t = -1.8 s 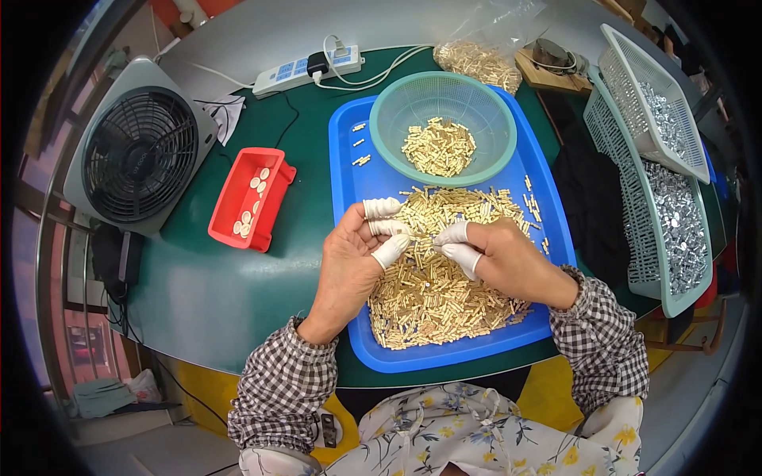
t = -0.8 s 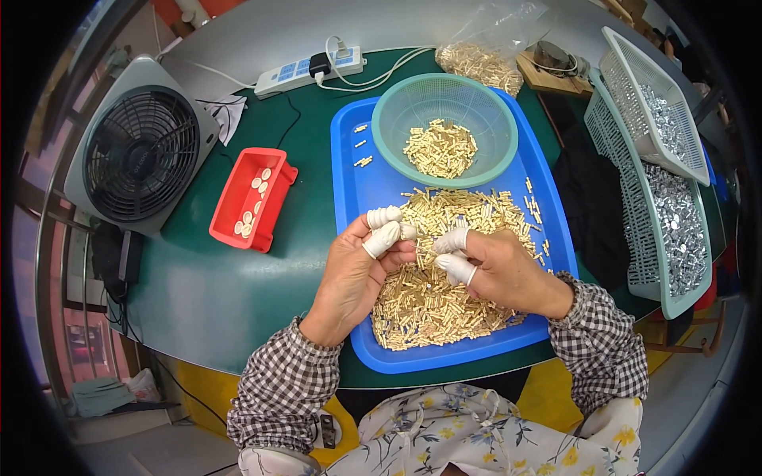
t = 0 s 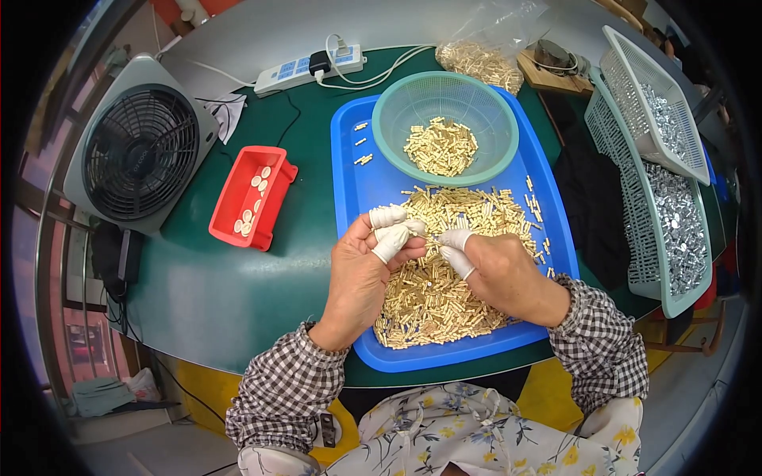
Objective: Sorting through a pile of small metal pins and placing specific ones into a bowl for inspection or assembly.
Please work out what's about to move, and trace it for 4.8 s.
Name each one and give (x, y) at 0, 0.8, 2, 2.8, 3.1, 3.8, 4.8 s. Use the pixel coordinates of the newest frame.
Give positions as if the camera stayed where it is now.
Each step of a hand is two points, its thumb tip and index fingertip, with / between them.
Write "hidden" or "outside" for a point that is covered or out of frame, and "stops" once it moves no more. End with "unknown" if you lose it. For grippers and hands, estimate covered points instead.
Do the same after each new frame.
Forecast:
thin steel gauge pin: (433, 238) (433, 243) hidden hidden (463, 219) (435, 234) (434, 242)
left hand: (399, 231)/(398, 210) (406, 236)/(411, 229) (415, 262)/(414, 237) (428, 296)/(427, 282) (426, 288)/(424, 277) (398, 232)/(408, 229) (419, 245)/(421, 238)
right hand: (447, 259)/(447, 247) (450, 257)/(435, 243) (509, 164)/(483, 163) (506, 222)/(500, 222) (480, 230)/(473, 223) (458, 253)/(449, 237) (454, 256)/(439, 237)

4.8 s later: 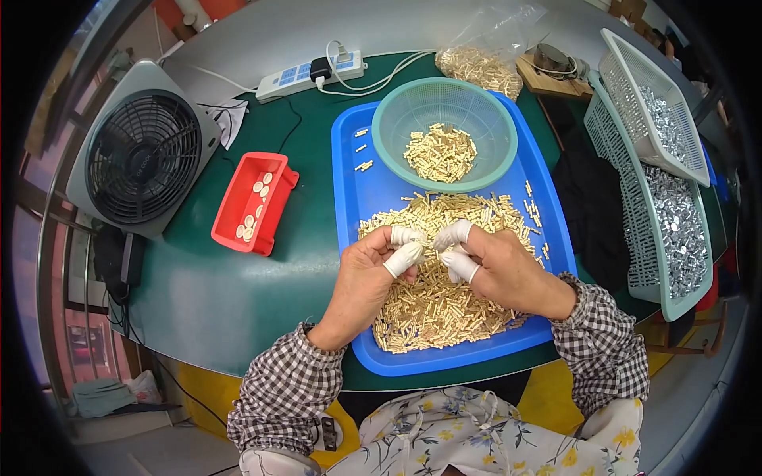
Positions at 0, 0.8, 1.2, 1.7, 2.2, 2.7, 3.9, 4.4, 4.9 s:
small bunch of brass pins: (424, 244) (409, 236) (412, 239) (421, 243) (425, 241) hidden (394, 243) (407, 240) (414, 239)
left hand: (418, 250)/(420, 244) (395, 234)/(405, 228) (401, 237)/(409, 234) (412, 248)/(416, 235) (412, 247)/(420, 235) unknown
right hand: (453, 261)/(438, 243) (458, 268)/(435, 245) (456, 255)/(435, 239) (453, 261)/(435, 237) (453, 256)/(435, 234) (488, 134)/(476, 128) (436, 250)/(432, 246) (458, 237)/(450, 226) (454, 254)/(442, 240)

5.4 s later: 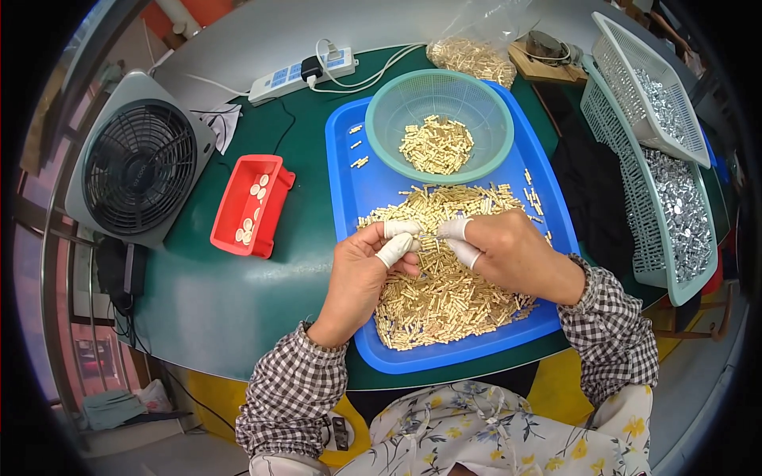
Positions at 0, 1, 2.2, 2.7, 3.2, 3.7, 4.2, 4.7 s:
small bunch of brass pins: (418, 236) (432, 249) (409, 229) (409, 231) (412, 236) (415, 237) (403, 226) (416, 235)
left hand: (407, 240)/(414, 230) (423, 251)/(424, 237) (397, 233)/(405, 221) (395, 231)/(407, 220) (402, 236)/(392, 199) (407, 239)/(388, 194) (394, 233)/(394, 212) (405, 238)/(409, 234)
right hand: (457, 247)/(445, 232) (445, 258)/(428, 231) (453, 246)/(431, 228) (449, 248)/(429, 233) (449, 255)/(436, 238) (453, 247)/(438, 231) (455, 240)/(436, 217) (452, 261)/(426, 236)

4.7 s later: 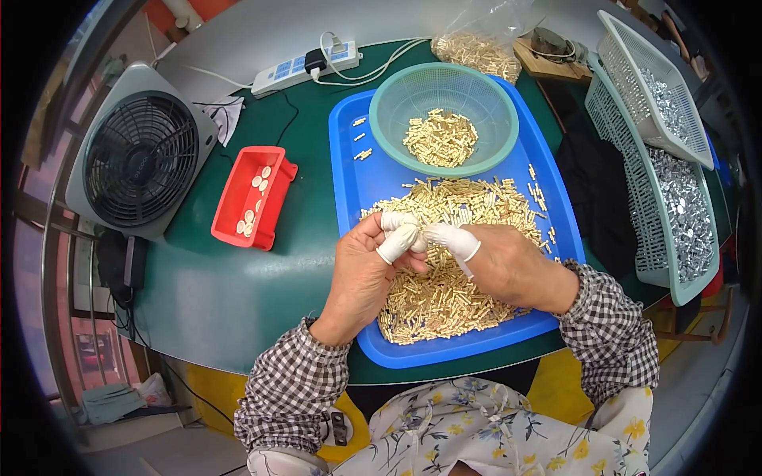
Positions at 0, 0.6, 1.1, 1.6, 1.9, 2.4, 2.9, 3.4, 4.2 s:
small bunch of brass pins: (420, 227) (428, 236) (435, 234) (459, 149) (473, 131) hidden hidden hidden hidden
left hand: (409, 230)/(413, 227) (417, 244)/(420, 233) (425, 237)/(425, 217) (448, 155)/(450, 144) (466, 135)/(468, 126) (437, 135)/(439, 124) (436, 129)/(440, 113) (448, 209)/(447, 203) (448, 312)/(463, 295)
right hand: (456, 255)/(430, 229) (465, 229)/(440, 216) (470, 206)/(451, 195) (499, 118)/(490, 108) (482, 117)/(472, 106) (489, 123)/(472, 102) (498, 116)/(482, 100) (478, 210)/(469, 208) (506, 231)/(503, 225)

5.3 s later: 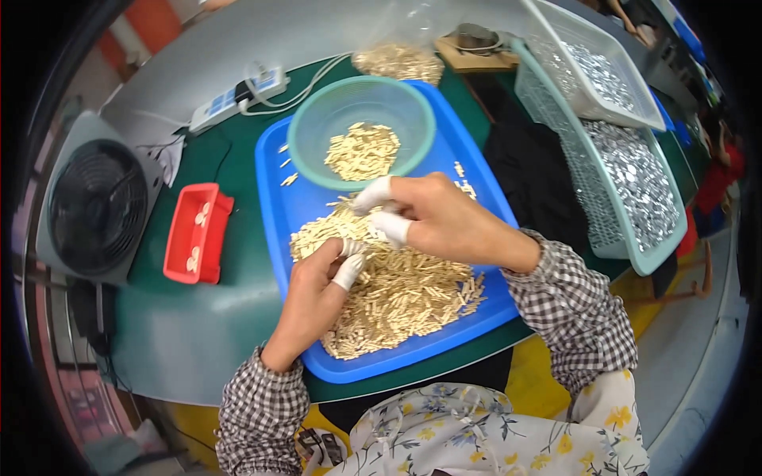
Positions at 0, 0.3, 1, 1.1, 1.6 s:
right hand: (378, 223)/(361, 209) (390, 232)/(371, 216) (404, 245)/(383, 231) (403, 245)/(383, 231) (409, 247)/(389, 235)

